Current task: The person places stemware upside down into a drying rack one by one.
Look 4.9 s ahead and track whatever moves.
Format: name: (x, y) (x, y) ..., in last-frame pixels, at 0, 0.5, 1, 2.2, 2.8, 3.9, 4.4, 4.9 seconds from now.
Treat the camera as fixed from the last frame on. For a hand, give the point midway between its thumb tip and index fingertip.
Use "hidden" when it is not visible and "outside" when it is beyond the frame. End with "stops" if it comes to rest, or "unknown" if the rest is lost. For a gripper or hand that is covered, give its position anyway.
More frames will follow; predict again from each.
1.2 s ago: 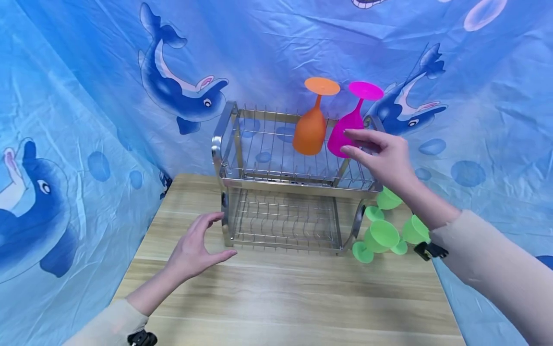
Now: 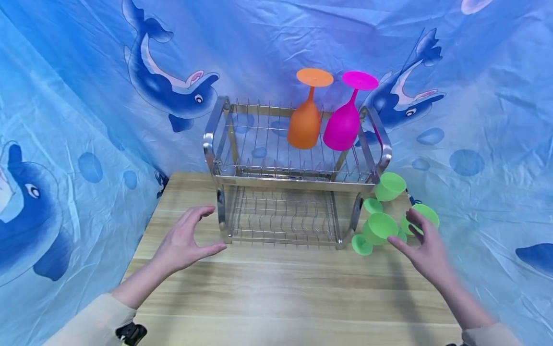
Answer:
green plastic goblet: (378, 231) (378, 231) (378, 231) (393, 228) (391, 237) (324, 232) (310, 225) (308, 224)
left hand: (212, 228) (215, 230) (217, 234) (220, 237) (233, 241) (276, 242) stops
right hand: (398, 224) (391, 237) (385, 234) (397, 228) (399, 237) (335, 227) (321, 222) (321, 220)

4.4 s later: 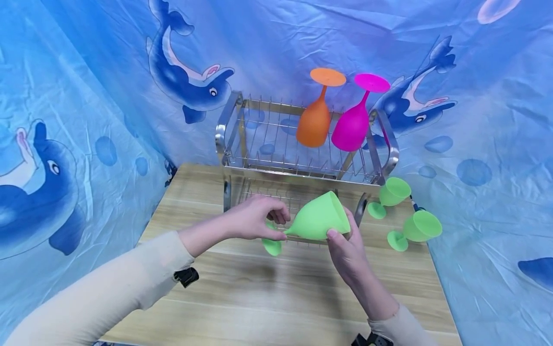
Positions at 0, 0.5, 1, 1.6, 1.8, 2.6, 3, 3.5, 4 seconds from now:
green plastic goblet: (314, 220) (313, 218) (304, 219) (297, 226) (295, 227) (292, 229) (296, 225) (299, 224) (295, 223)
left hand: (281, 233) (280, 234) (268, 231) (259, 232) (257, 232) (254, 232) (260, 227) (239, 207) (223, 215)
right hand: (325, 219) (325, 217) (327, 218) (316, 224) (312, 228) (310, 229) (312, 227) (316, 225) (311, 228)

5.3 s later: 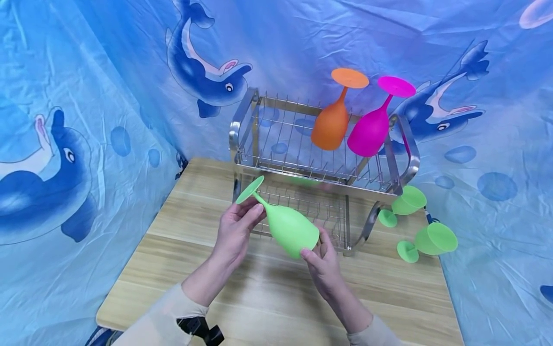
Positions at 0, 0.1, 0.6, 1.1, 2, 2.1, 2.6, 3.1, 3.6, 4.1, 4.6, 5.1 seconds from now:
green plastic goblet: (289, 228) (287, 230) (283, 233) (278, 236) (246, 227) (244, 219) (270, 155) (292, 118) (296, 113) (296, 117) (296, 116) (297, 112)
left hand: (255, 203) (255, 203) (254, 203) (251, 203) (232, 176) (232, 168) (261, 100) (284, 67) (291, 68) (296, 78) (299, 75) (302, 73)
right hand: (300, 240) (298, 242) (292, 247) (287, 253) (301, 247) (304, 245) (312, 242) (324, 242) (319, 237) (315, 239) (311, 242) (309, 242)

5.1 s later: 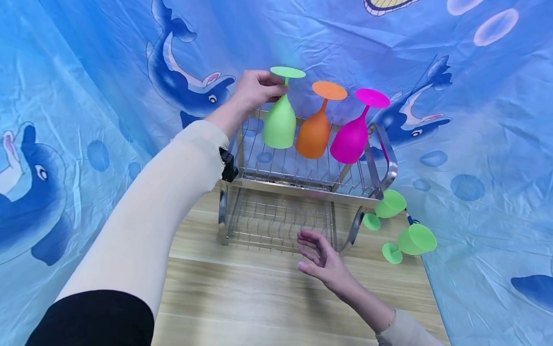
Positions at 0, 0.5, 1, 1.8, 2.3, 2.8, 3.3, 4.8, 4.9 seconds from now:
left hand: (283, 84) (282, 92) (277, 98) (247, 113) (208, 137) (195, 187) (206, 215) (231, 243) (233, 244)
right hand: (296, 249) (293, 249) (292, 249) (311, 241) (338, 240) (368, 238) (383, 228) (419, 253) (422, 252)

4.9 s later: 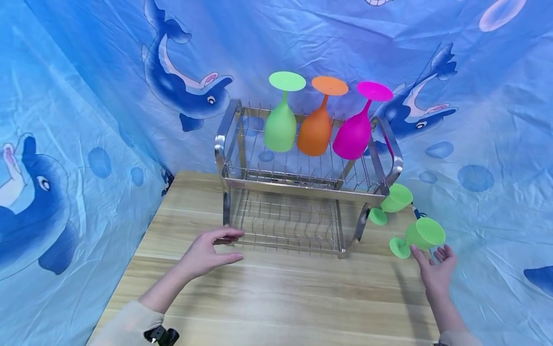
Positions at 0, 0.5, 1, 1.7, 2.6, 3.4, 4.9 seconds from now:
green plastic goblet: (423, 235) (423, 235) (424, 234) (425, 233) (435, 243) (385, 248) (332, 233)
left hand: (237, 247) (241, 248) (242, 248) (241, 248) (245, 251) (281, 252) (295, 246)
right hand: (430, 248) (435, 246) (431, 238) (427, 234) (438, 246) (384, 239) (333, 229)

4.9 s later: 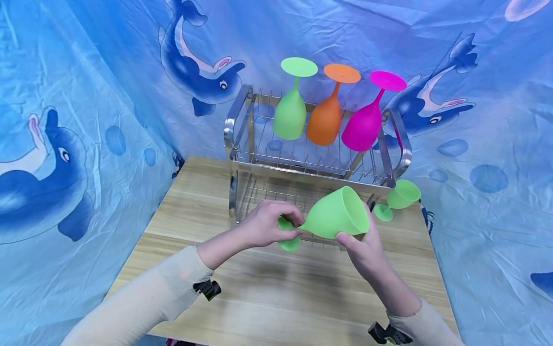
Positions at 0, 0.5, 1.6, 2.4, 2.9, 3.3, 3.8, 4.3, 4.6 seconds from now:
green plastic goblet: (333, 215) (320, 215) (309, 220) (314, 217) (306, 213) (298, 213) (289, 223) (285, 227) (283, 227)
left hand: (298, 232) (283, 226) (268, 220) (260, 210) (254, 230) (257, 209) (253, 206) stops
right hand: (336, 217) (340, 218) (321, 225) (325, 222) (316, 221) (307, 225) (298, 234) (293, 238) (291, 239)

